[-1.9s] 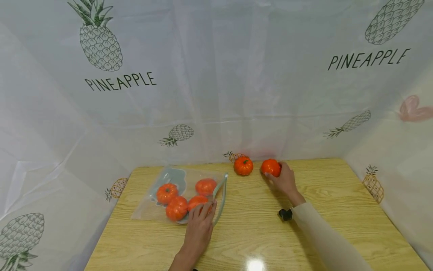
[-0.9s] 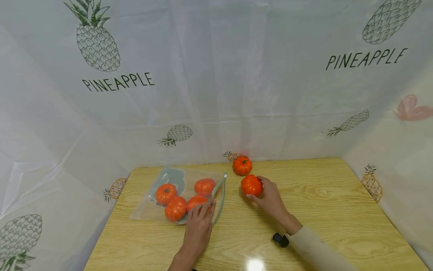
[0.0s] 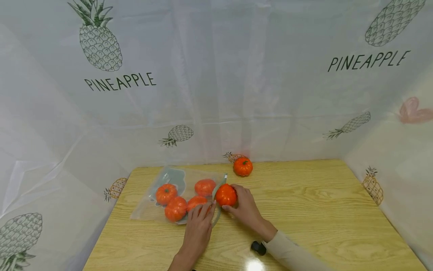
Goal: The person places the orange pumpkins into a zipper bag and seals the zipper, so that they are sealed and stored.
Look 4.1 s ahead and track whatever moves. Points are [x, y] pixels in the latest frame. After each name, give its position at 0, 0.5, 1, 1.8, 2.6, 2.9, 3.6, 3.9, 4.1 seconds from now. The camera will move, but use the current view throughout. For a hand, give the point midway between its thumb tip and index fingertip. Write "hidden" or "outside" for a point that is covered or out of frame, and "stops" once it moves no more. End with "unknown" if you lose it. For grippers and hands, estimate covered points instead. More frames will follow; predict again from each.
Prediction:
small orange pumpkin: [226, 196] [221, 195] [216, 195] [213, 192] [210, 189] [206, 186] stops
right hand: [228, 199] [223, 198] [221, 200] [222, 198] [220, 197] [220, 198] [249, 175] [248, 171] [247, 170]

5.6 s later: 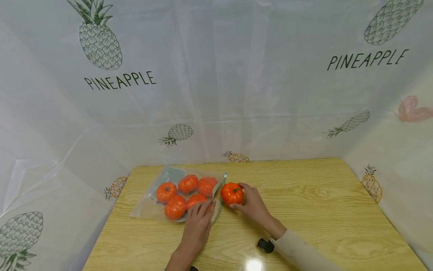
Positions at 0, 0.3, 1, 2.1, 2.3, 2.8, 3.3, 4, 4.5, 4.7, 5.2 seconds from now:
small orange pumpkin: [232, 194] [226, 197] [217, 193] [214, 192] [214, 192] [211, 191] stops
left hand: [213, 214] [213, 214] [214, 215] [215, 214] [215, 214] [214, 214] [215, 214] [216, 219] [216, 215] [213, 203] [212, 174]
right hand: [236, 197] [228, 200] [219, 196] [221, 197] [221, 198] [220, 195] [217, 197] [223, 196] [227, 193] [228, 191] [230, 185]

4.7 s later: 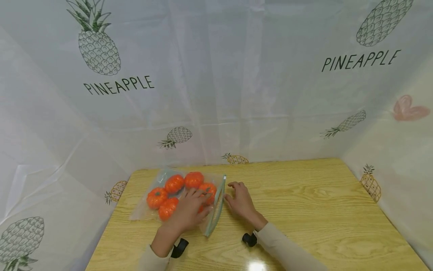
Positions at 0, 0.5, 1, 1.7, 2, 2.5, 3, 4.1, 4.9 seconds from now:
left hand: [213, 205] [211, 175] [217, 171] [225, 177] [224, 179] [222, 178] [221, 178] [222, 174] [219, 170]
right hand: [227, 193] [229, 187] [230, 184] [228, 180] [227, 181] [227, 180] [225, 180] [224, 184] [221, 200]

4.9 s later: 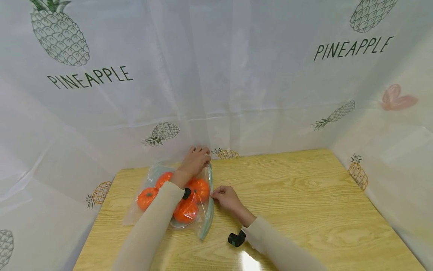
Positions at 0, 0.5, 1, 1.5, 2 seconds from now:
left hand: [209, 167] [207, 163] stops
right hand: [212, 198] [212, 209] [213, 219] [213, 232] [213, 237]

